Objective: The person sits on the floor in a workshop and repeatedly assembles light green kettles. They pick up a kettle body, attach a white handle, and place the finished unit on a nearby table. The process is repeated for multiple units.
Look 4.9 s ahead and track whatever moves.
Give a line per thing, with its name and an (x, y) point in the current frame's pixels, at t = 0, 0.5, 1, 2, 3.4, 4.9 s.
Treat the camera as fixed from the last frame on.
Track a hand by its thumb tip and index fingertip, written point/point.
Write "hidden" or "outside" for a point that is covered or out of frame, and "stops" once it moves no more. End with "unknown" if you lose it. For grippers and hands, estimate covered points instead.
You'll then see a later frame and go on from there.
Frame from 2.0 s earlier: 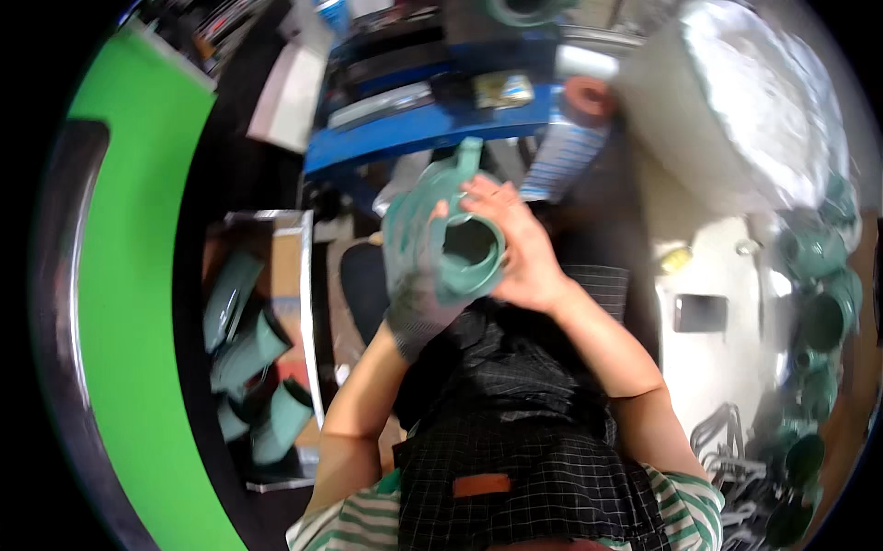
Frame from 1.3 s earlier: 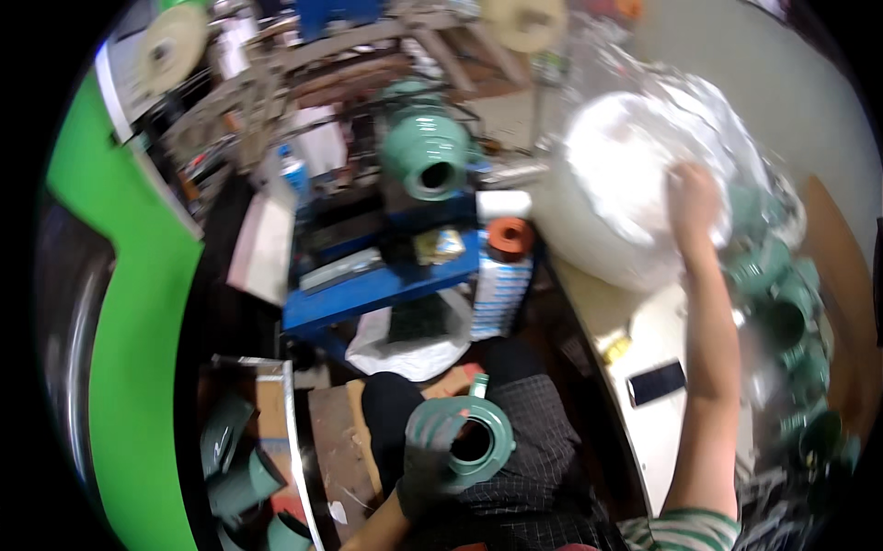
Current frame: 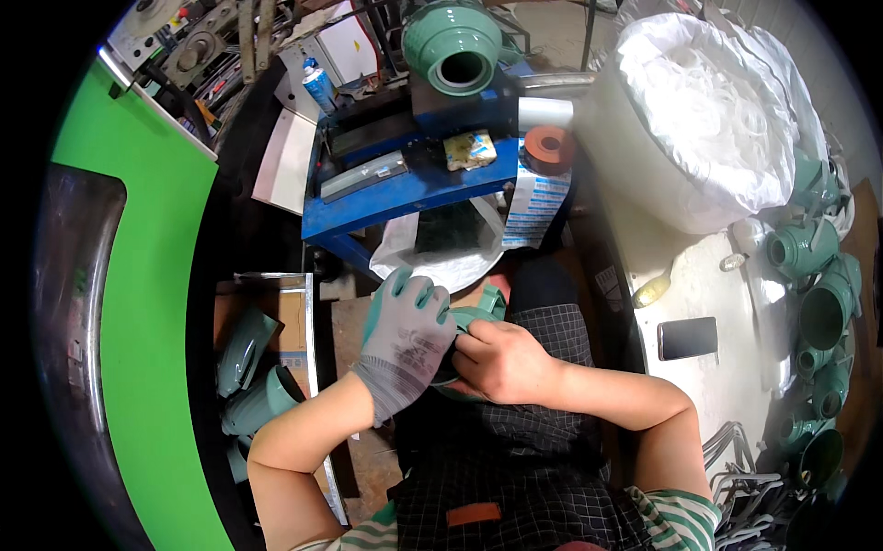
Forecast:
light green kettle body: (462, 344) (540, 358) (516, 389) (497, 329) (603, 227) hidden
light green kettle body: (454, 45) (454, 45) (454, 45) (454, 45) (356, 195) (464, 404)
strip of blue and white labels: (535, 207) (535, 207) (538, 196) (519, 230) stops
left hand: (433, 331)/(433, 321) (504, 358)/(505, 328) (523, 226)/(512, 205) (382, 261)/(384, 258) (363, 307)/(329, 303) (449, 421)/(442, 412)
right hand: (468, 388)/(476, 369) (569, 387)/(616, 330) (601, 444)/(605, 387) (557, 437)/(585, 369) (642, 364)/(679, 294) (457, 115)/(440, 46)

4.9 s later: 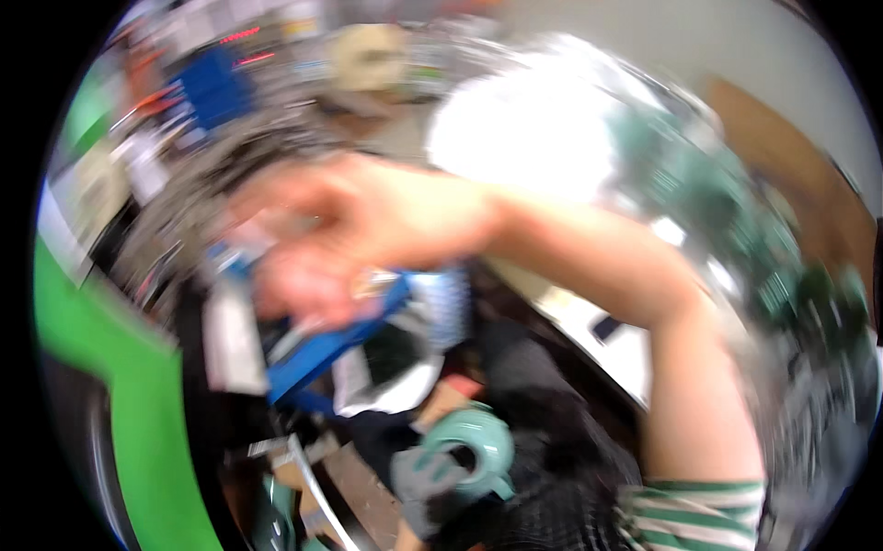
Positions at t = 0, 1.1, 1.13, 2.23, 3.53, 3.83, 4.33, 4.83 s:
light green kettle body: (469, 449) (491, 449) (491, 449) (492, 441) (592, 92) hidden hidden hidden
light green kettle body: outside outside outside outside outside outside outside (415, 412)
white U-shaped handle: hidden (520, 271) (520, 271) (450, 337) hidden hidden hidden hidden
left hand: (471, 471)/(460, 467) (432, 388)/(382, 371) (438, 381)/(392, 362) (473, 429)/(462, 410) (355, 425)/(312, 391) (386, 474)/(368, 478) outside (390, 483)/(377, 473)
right hand: (331, 264)/(302, 223) (612, 276)/(610, 271) (588, 291)/(582, 290) (542, 477)/(492, 437) (643, 161)/(631, 156) (627, 126)/(629, 124) (562, 214)/(563, 199) (514, 300)/(478, 286)

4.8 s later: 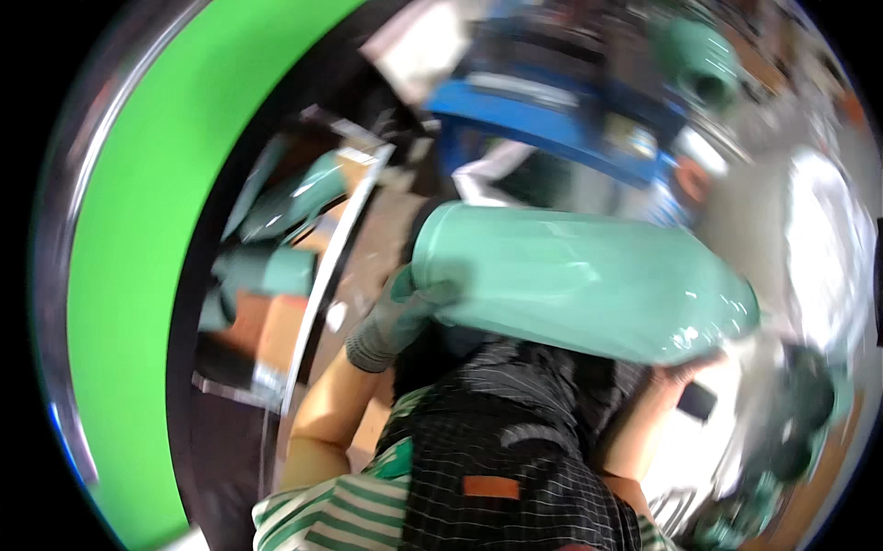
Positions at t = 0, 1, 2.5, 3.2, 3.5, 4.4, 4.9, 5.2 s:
light green kettle body: (579, 282) (554, 249) (577, 317) (576, 303) (572, 308) (574, 368) stops
strip of blue and white labels: (642, 227) (642, 227) (642, 227) (642, 227) (642, 227) (655, 224) (672, 227) (680, 231)
left hand: (451, 286)/(448, 261) (543, 298)/(564, 270) (551, 331)/(560, 306) (557, 288)/(567, 273) (553, 308)/(571, 295) (606, 238)/(614, 218) (624, 230)/(635, 213) (626, 237)/(633, 226)
right hand: (718, 333)/(694, 276) (536, 289)/(564, 236) (570, 353)/(586, 318) (548, 345)/(569, 329) (552, 357)/(573, 340) (617, 451)/(640, 405) (607, 463)/(626, 409) (600, 465)/(624, 411)

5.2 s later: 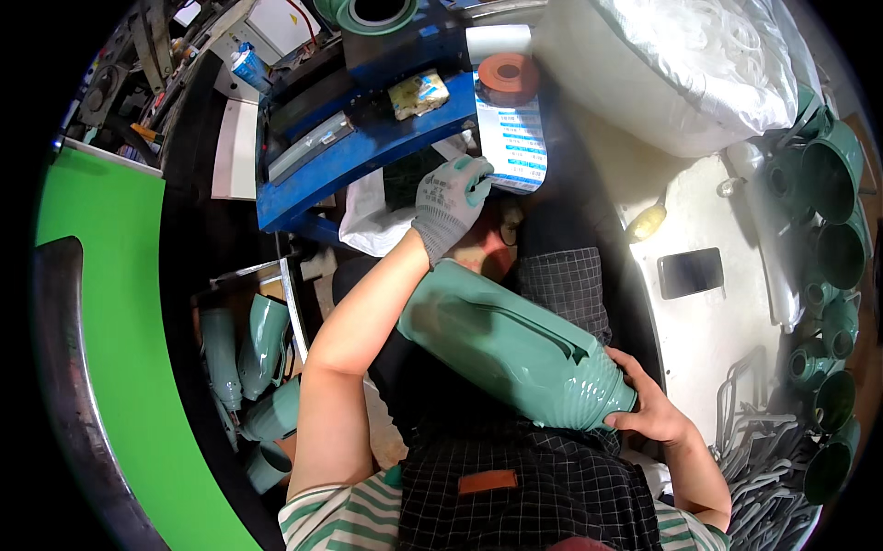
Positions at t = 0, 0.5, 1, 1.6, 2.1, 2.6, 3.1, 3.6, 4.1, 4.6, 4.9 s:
light green kettle body: (370, 12) hidden hidden outside (388, 333) (452, 345) (466, 341) (463, 326) (463, 326) (468, 349) (473, 351)
light green kettle body: (513, 347) (497, 297) (493, 303) (594, 223) (463, 39) outside outside outside (330, 6) stops
white U-shaped handle: hidden hidden hidden hidden hidden hidden hidden hidden (758, 383) (739, 358) (501, 362)
small blue and white sticker: hidden (404, 248) (412, 265) hidden hidden hidden hidden hidden hidden hidden hidden
left hand: (486, 187)/(484, 172) (385, 250)/(394, 251) (393, 280)/(368, 283) (430, 74)/(404, 46) (396, 381)/(356, 388) (460, 392)/(445, 384) (481, 399)/(466, 381) (387, 152)/(316, 80) (438, 325)/(435, 238) (442, 359)/(447, 319) (462, 321)/(430, 263)
right hand: (606, 424)/(607, 350) (571, 414)/(598, 343) (565, 413)/(589, 350) (649, 392)/(678, 298) (520, 116)/(556, 55) outside outside outside (614, 271)/(609, 267) (770, 357)/(775, 354) (624, 356)/(624, 291)

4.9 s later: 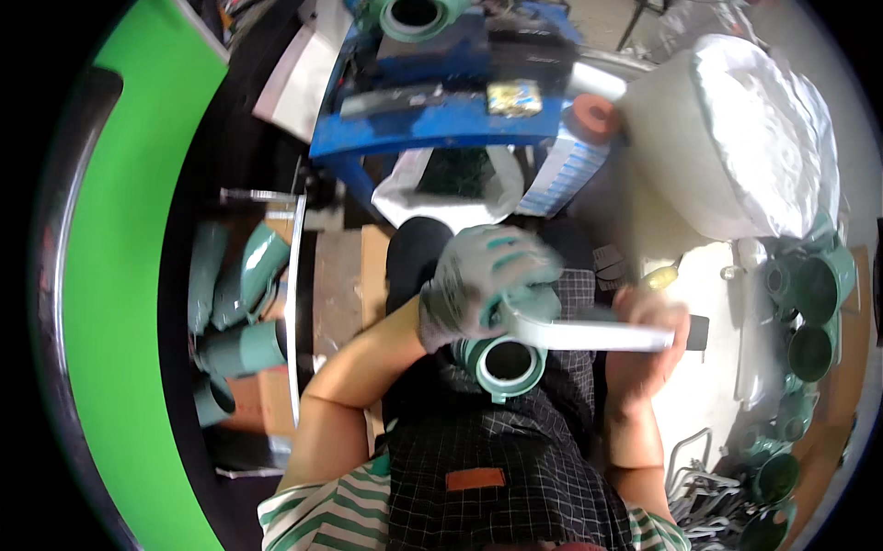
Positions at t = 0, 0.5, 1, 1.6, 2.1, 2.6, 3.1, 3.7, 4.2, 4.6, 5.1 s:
light green kettle body: (505, 337) (524, 332) (538, 363) (477, 362) (460, 317) hidden hidden hidden hidden hidden hidden
light green kettle body: (241, 349) (241, 349) (241, 349) (241, 349) (241, 349) (241, 349) (241, 349) (273, 334) (482, 317) (465, 329) (468, 239)
white U-shaped handle: (586, 335) (435, 200) (464, 201) (498, 213) (519, 256) hidden hidden hidden hidden hidden hidden
left hand: (521, 305)/(516, 245) (431, 254)/(453, 252) (478, 266)/(483, 255) (440, 312)/(443, 297) (350, 254)/(379, 200) (408, 262)/(400, 233) (290, 351)/(272, 366) (298, 398)/(298, 377) (462, 361)/(423, 264) (463, 373)/(473, 357) (475, 302)/(451, 235)
right hand: (657, 359)/(659, 314) (527, 386)/(544, 313) (526, 425)/(547, 356) (544, 296)/(534, 309) (585, 262)/(581, 244) (810, 163)/(798, 153) (755, 275)/(777, 269) (522, 290)/(520, 267) (487, 357)/(520, 275) (470, 357)/(482, 310) (460, 290)/(465, 222)

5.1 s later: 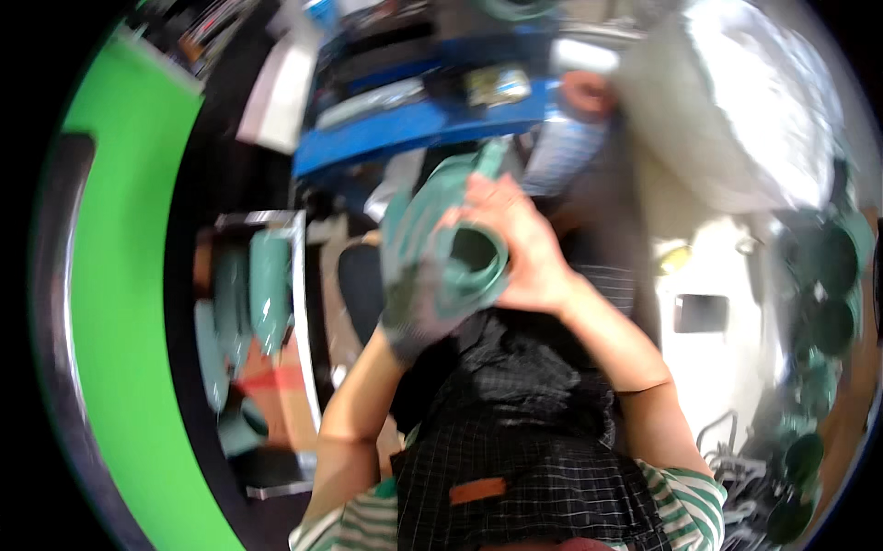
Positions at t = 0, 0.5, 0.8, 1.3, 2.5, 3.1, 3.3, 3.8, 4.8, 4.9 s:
light green kettle body: (462, 231) (553, 308) (539, 325) (544, 315) (503, 286) (500, 304) (500, 304) (500, 304) (531, 302) (529, 305)
left hand: (480, 298)/(442, 229) (545, 347)/(539, 304) (534, 349)/(521, 292) (504, 338)/(505, 309) (474, 291)/(478, 272) (533, 206)/(519, 165) (536, 200)/(533, 163) (508, 207)/(510, 192) (460, 246)/(458, 250) (460, 254)/(451, 254)
right hand: (461, 287)/(455, 214) (742, 95)/(747, 95) (747, 80)/(748, 91) (556, 312)/(569, 280) (506, 338)/(509, 302) (574, 184)/(567, 178) (580, 178)/(571, 175) (610, 204)/(616, 198) (584, 424)/(621, 349) (586, 424)/(621, 351)

